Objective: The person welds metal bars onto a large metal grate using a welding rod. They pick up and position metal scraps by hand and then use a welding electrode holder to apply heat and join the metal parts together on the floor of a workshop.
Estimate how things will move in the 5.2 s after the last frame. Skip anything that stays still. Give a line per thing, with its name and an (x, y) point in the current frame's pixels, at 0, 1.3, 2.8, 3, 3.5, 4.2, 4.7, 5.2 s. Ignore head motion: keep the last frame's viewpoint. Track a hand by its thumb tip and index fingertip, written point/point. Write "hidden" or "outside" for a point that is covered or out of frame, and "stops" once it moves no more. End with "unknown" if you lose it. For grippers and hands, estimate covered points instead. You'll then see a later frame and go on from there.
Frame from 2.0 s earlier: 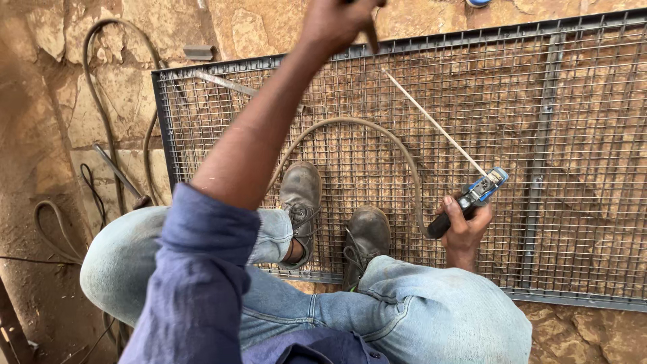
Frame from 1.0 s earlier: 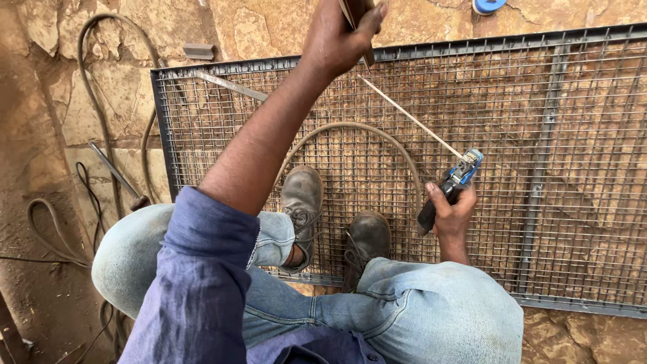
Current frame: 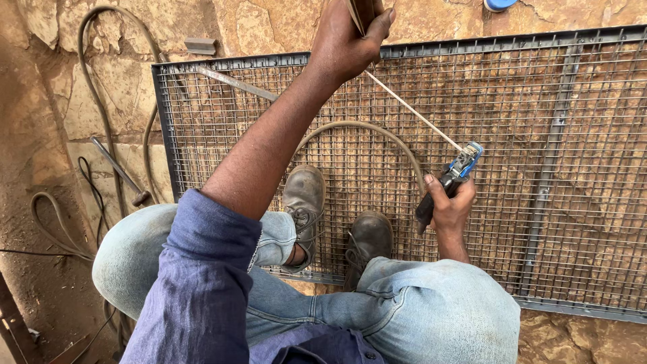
blue and black electrode holder with welding rod: (452, 180) (451, 182) (462, 202) (471, 209) (491, 223) (487, 225) (478, 203) (479, 195)
long rusty angle iron bar: (363, 16) (366, 17) (366, 17) (363, 14) (355, 14) (421, 29) (427, 8) (434, 14)
left hand: (389, 15)/(379, 23) (391, 15)/(381, 19) (392, 16)/(383, 24) (388, 13)/(380, 20) outside outside outside (464, 10)/(451, 4)
right hand: (431, 179)/(443, 176) (429, 179)/(443, 174) (441, 200)/(454, 194) (451, 205)/(465, 197) (471, 217)/(485, 211) (466, 220)/(483, 214) (454, 199)/(467, 196) (459, 191)/(472, 186)

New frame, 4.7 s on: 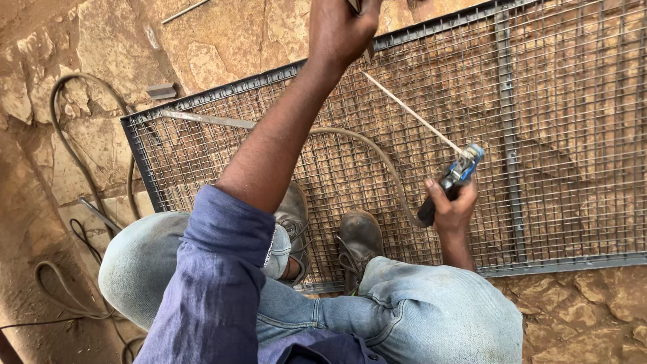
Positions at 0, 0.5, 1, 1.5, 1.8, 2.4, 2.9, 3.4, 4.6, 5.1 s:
blue and black electrode holder with welding rod: (454, 180) (453, 172) (452, 172) (452, 173) (453, 173) (451, 171) (454, 178) (466, 197) (446, 202) (575, 173)
long rusty angle iron bar: (357, 10) (363, 14) (362, 16) (365, 17) (365, 17) (367, 16) (364, 15) (360, 27) (413, 41) (421, 31)
left hand: outside (388, 4)/(376, 2) (386, 6)/(375, 3) (387, 5)/(378, 13) (385, 3)/(377, 21) (387, 4)/(379, 21) (384, 2)/(376, 14) outside/(366, 5) outside/(437, 1) outside/(440, 9)
right hand: (431, 181)/(443, 175) (433, 173)/(445, 165) (431, 173)/(443, 164) (431, 172)/(444, 164) (432, 173)/(445, 165) (429, 172)/(442, 165) (433, 180)/(444, 171) (447, 197)/(458, 186) (419, 207)/(447, 189) (580, 166)/(574, 159)

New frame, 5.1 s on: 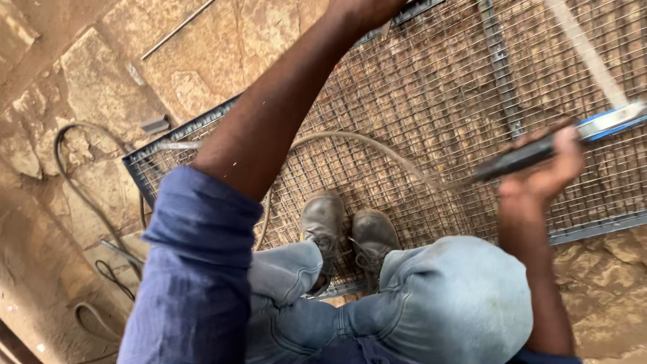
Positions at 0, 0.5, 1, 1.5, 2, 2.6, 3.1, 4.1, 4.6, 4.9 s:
blue and black electrode holder with welding rod: (561, 142) (597, 61) (558, 77) (579, 152) (550, 184) (547, 184) (545, 180) stops
long rusty angle iron bar: (385, 28) outside outside (215, 87) (338, 85) (358, 81) (364, 80) stops
left hand: outside/(400, 4) (337, 23)/(343, 18) (307, 14)/outside (390, 65)/(385, 56) (388, 61)/(381, 77) (405, 53)/(398, 70) (404, 57)/(405, 61) (394, 58)/(396, 56) (400, 58)/(400, 58) (400, 58)/(401, 55)
right hand: (564, 133)/(558, 127) outside (552, 76)/(588, 68) (555, 166)/(558, 150) (524, 197)/(531, 177) (526, 198)/(531, 181) (525, 194)/(528, 177) (515, 198)/(525, 183) (517, 196)/(527, 178) (517, 195)/(527, 177)

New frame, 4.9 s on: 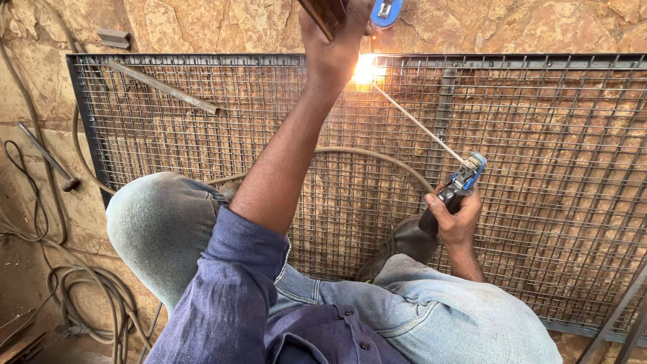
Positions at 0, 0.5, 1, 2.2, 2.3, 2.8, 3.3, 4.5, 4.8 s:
blue and black electrode holder with welding rod: (455, 189) (455, 189) (482, 198) (536, 226) (532, 225) (514, 220) (491, 200) (484, 193) (484, 194)
long rusty angle iron bar: (325, 16) (326, 16) (327, 15) (394, 18) (399, 18) outside outside outside outside
right hand: (430, 196)/(446, 184) (431, 197)/(446, 183) (460, 201)/(473, 187) (513, 225)/(532, 213) (508, 225)/(525, 213) (490, 221)/(505, 209) (467, 204)/(481, 190) (465, 195)/(478, 182) (464, 194)/(477, 181)

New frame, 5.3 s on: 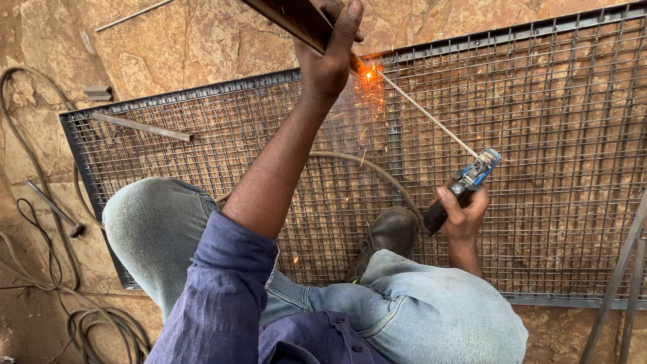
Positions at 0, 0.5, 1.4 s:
blue and black electrode holder with welding rod: (463, 187) (465, 188) (513, 186)
long rusty angle iron bar: (295, 20) (299, 18) (340, 36)
left hand: (354, 13)/(350, 27) (356, 11)/(351, 22) outside/(334, 1)
right hand: (443, 190)/(456, 178) (446, 193)/(459, 179) (493, 187)/(511, 175)

